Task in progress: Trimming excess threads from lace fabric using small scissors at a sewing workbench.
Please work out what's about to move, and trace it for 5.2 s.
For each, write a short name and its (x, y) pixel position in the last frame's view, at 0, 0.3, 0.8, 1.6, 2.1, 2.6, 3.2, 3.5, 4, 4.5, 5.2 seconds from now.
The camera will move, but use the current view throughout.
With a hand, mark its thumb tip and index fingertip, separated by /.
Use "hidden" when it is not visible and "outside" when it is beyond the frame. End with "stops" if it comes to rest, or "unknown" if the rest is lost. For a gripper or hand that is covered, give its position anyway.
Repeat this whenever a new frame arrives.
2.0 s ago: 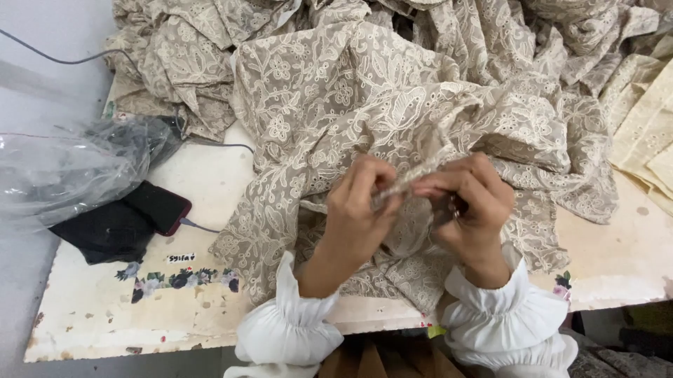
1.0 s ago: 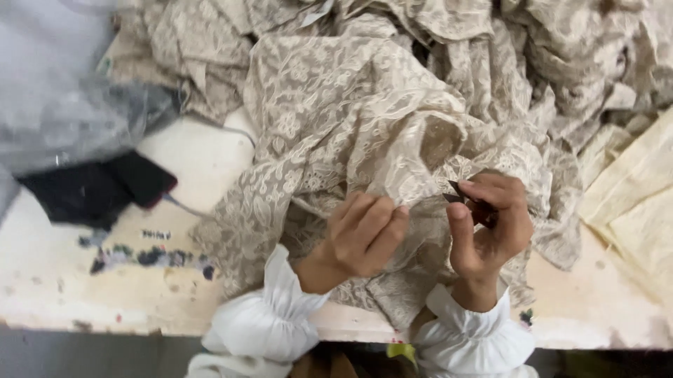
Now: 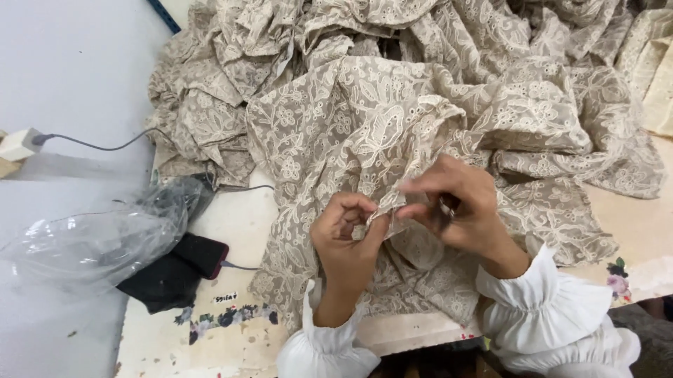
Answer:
beige embroidered lace garment: (410, 168) (415, 170) (403, 170) (395, 172) (392, 189) (381, 198) (384, 215) (372, 224) (369, 220) (385, 227) (390, 223)
small dark thread snips: (448, 206) (427, 236) (439, 212) (394, 199) (430, 164) (430, 155) (449, 172) (458, 167) (455, 174) (452, 182) (437, 222)
left hand: (384, 210)/(372, 208) (396, 200)/(386, 205) (376, 199)/(372, 196) (368, 194)/(361, 196) (341, 197)/(341, 196) (307, 189)/(323, 205) (339, 197)/(360, 195) (374, 227)/(369, 208) (305, 190)/(292, 200) (376, 220)/(366, 209) (381, 226)/(375, 193)
right hand: (396, 210)/(401, 185) (393, 208)/(398, 201) (407, 228)/(423, 156) (385, 209)/(399, 188) (392, 181)/(389, 164) (396, 171)/(399, 155) (419, 183)/(410, 178) (414, 163)/(410, 156) (448, 193)/(440, 193) (425, 193)/(420, 201) (394, 219)/(391, 216)

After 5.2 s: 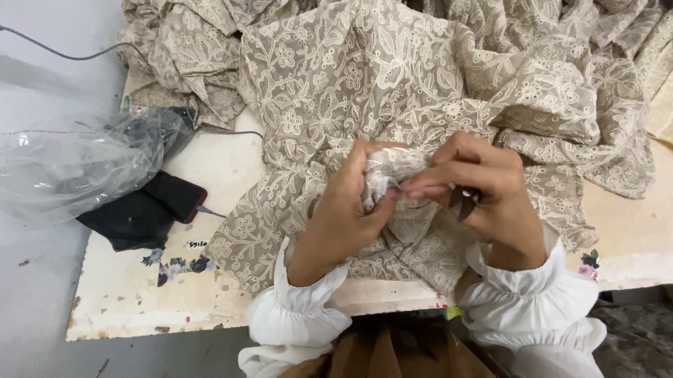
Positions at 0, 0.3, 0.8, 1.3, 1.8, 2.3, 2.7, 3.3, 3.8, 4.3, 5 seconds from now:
beige embroidered lace garment: (410, 194) (414, 191) (419, 196) (400, 190) (397, 192) (412, 197) (434, 179) (422, 177) (428, 203) (427, 213) (438, 226)
small dark thread snips: (464, 200) (456, 199) (500, 153) (454, 161) (609, 130) (588, 139) hidden hidden hidden hidden (496, 287)
left hand: (399, 197)/(398, 159) (408, 204)/(423, 150) (405, 178)/(393, 178) (298, 165)/(290, 152) (267, 140)/(260, 145) (397, 185)/(400, 192) (410, 194)/(387, 143) (238, 156)/(217, 108) (417, 271)/(435, 241) (369, 261)/(371, 263) (437, 269)/(432, 266)
right hand: (415, 191)/(413, 186) (415, 218)/(424, 213) (460, 143)/(454, 156) (428, 159)/(426, 144) (565, 137)/(551, 129) (535, 111)/(527, 132) (559, 149)/(545, 145) (598, 111)/(606, 101) (475, 269)/(469, 230) (521, 271)/(504, 255) (465, 269)/(460, 266)

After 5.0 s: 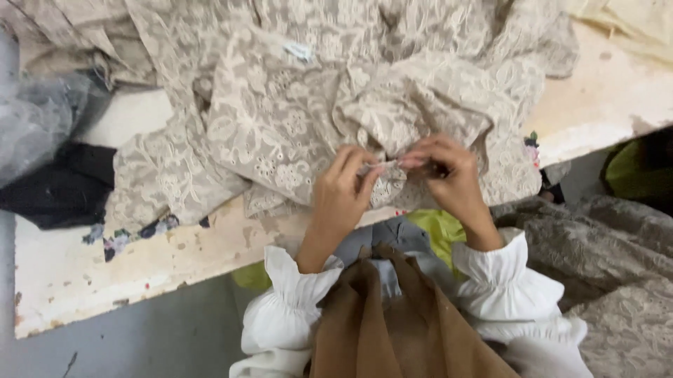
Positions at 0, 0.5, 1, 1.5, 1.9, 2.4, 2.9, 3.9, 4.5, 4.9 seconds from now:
small dark thread snips: (439, 169) (468, 189) (405, 211) (401, 205) (402, 204) (397, 196) (397, 189) (422, 179) (443, 174) (427, 170)
left hand: (380, 164)/(375, 164) (404, 169)/(393, 162) (370, 172)/(376, 176) (375, 183)/(379, 186) (380, 185)/(382, 189) (377, 179)/(378, 185) (382, 177)/(384, 184) (376, 158)/(377, 178) (375, 175)/(377, 176) (373, 183)/(371, 184)
right hand: (408, 161)/(401, 158) (439, 176)/(438, 157) (416, 201)/(387, 200) (403, 192)/(390, 192) (402, 194)/(395, 198) (401, 195)/(394, 197) (398, 184)/(390, 194) (392, 167)/(388, 174) (415, 197)/(430, 159) (402, 179)/(405, 151)

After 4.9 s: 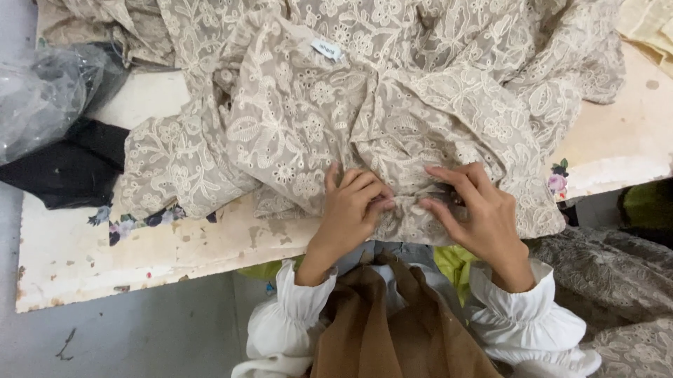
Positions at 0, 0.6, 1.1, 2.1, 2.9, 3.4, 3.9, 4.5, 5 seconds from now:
beige embroidered lace garment: (389, 131) (387, 134) (388, 135) (450, 93) (461, 98) (444, 118) (387, 104) (358, 141) (329, 155)
small dark thread snips: (454, 196) (427, 205) (450, 213) hidden hidden (403, 157) (364, 178) (358, 191) (359, 209)
left hand: (394, 202)/(391, 202) (388, 197)/(385, 199) (389, 204)/(386, 202) (380, 229)/(376, 224) (204, 143)/(200, 141) (327, 183)/(317, 158) (233, 127)/(239, 131) (300, 198)/(293, 207) (264, 234)/(282, 252)
right hand: (426, 202)/(433, 173) (421, 208)/(422, 201) (436, 212)/(441, 205) outside outside (398, 163)/(385, 138) (362, 190)/(344, 168) (313, 199)/(311, 186) (352, 223)/(359, 188)

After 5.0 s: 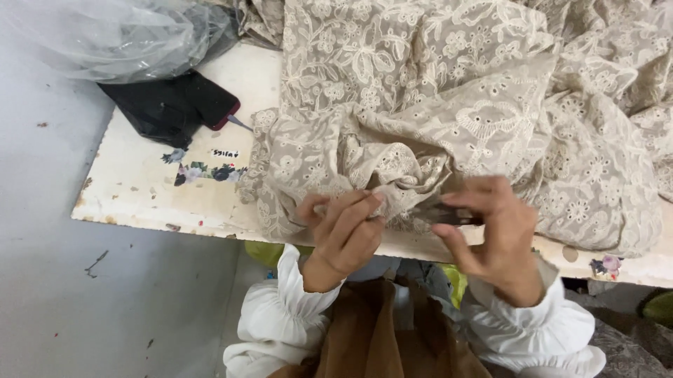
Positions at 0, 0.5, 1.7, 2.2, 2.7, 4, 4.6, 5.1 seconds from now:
beige embroidered lace garment: (452, 158) (452, 159) (438, 175) (453, 171) (462, 95) (467, 164) (523, 79) (468, 66)
small dark thread snips: (447, 216) (437, 219) (520, 180) (627, 181) hidden (548, 141) hidden hidden
left hand: (367, 210)/(372, 233) (384, 217)/(382, 234) (278, 188)/(275, 180) (273, 191)/(264, 169) unknown
right hand: (437, 228)/(452, 198) (421, 219)/(425, 214) (480, 179)/(481, 159) (604, 133)/(593, 145) outside (493, 133)/(495, 74) outside unknown

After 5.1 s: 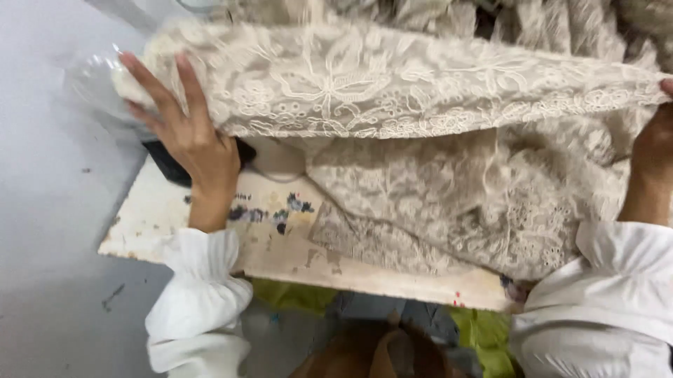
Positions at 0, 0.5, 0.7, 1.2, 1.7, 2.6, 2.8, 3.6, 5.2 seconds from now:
beige embroidered lace garment: (442, 126) (445, 139) (436, 140) (433, 151) (441, 148) (454, 141) (451, 140) (450, 139) (465, 139)
small dark thread snips: hidden hidden (500, 174) (541, 128) (431, 160) (453, 170) (407, 181) (414, 193) hidden
left hand: (199, 129)/(171, 59) (234, 167)/(248, 152) (291, 173)/(312, 163) (285, 172)/(282, 160) (338, 183)/(339, 170) (376, 201)/(366, 218) (385, 207)/(372, 225) (375, 198)/(367, 211) (237, 74)/(237, 59)

